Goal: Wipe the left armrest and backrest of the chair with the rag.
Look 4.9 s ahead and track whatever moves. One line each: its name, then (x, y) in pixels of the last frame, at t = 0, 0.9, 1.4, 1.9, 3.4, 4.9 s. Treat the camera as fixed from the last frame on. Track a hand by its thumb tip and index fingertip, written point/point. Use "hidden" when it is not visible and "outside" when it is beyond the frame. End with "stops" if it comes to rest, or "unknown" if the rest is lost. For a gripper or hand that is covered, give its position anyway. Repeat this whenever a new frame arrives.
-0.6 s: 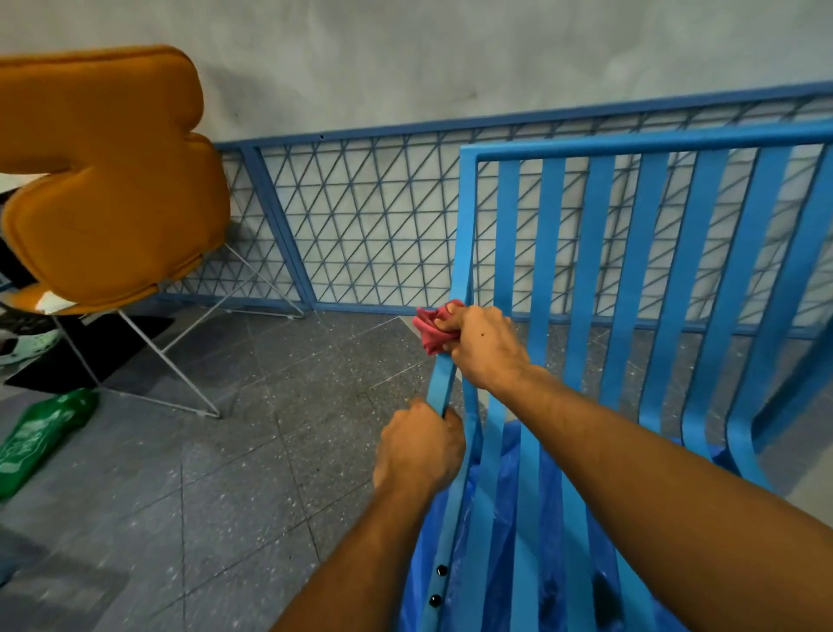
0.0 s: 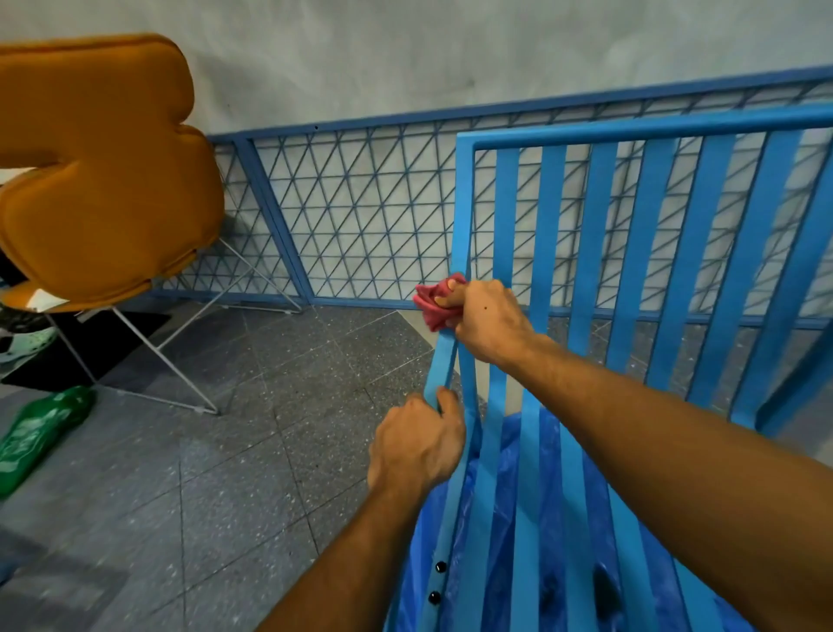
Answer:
red rag: (437, 302) (426, 360) (428, 367) hidden (471, 537) hidden
left hand: (447, 383)/(437, 420) (415, 386)/(427, 426) (402, 369)/(392, 381) (418, 366)/(392, 362) (444, 390)/(442, 359) (450, 395)/(443, 358)
right hand: (439, 324)/(435, 302) (441, 382)/(420, 347) (445, 393)/(427, 357) (440, 442)/(415, 409) (467, 567)/(477, 536) (415, 591)/(412, 579)

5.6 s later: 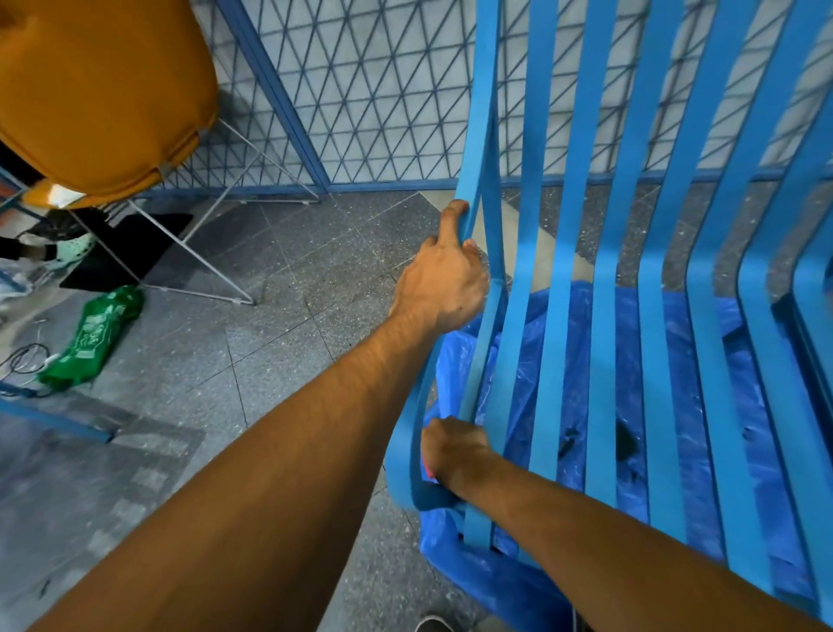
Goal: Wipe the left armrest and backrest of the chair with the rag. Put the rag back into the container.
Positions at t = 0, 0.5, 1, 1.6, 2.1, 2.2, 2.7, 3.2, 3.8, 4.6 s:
red rag: (428, 468) (461, 367) (486, 290) (495, 314) (501, 296) (503, 292) hidden hidden (512, 382) outside
left hand: (473, 237)/(463, 198) (475, 238)/(468, 200) (477, 235)/(473, 195) (474, 234)/(469, 192) (481, 234)/(469, 195) (480, 237)/(469, 193) (471, 234)/(461, 195) (470, 236)/(458, 196) (473, 239)/(465, 202) outside
right hand: (439, 443)/(432, 435) (463, 367)/(456, 359) (479, 307)/(481, 296) (462, 329)/(462, 312) (469, 304)/(473, 297) (473, 302)/(479, 289) (446, 380)/(444, 385) (434, 458)/(431, 437) (518, 396)/(510, 386) outside

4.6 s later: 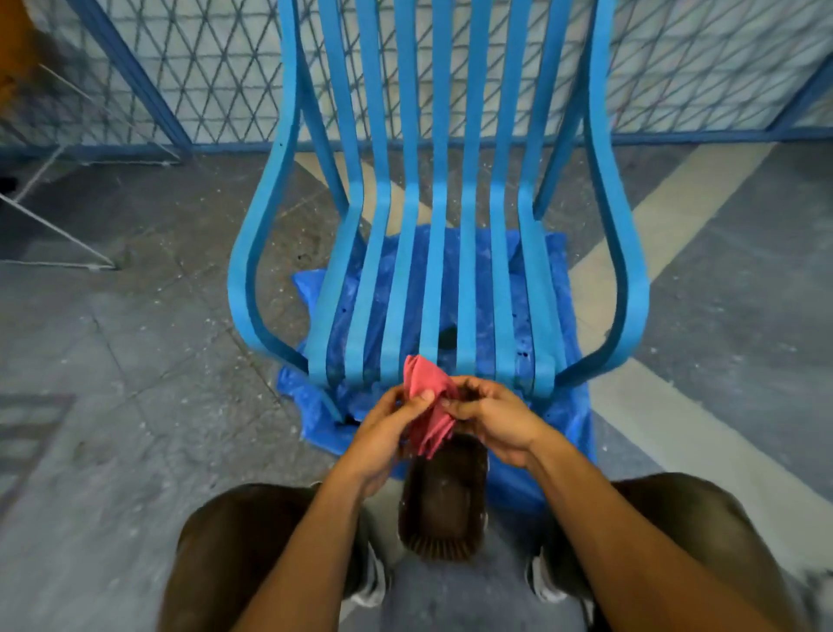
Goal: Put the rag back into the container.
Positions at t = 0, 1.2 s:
red rag: (427, 401) (447, 471)
left hand: (434, 397)/(434, 393) (447, 462)/(430, 459)
right hand: (443, 412)/(433, 388) (478, 455)/(476, 446)

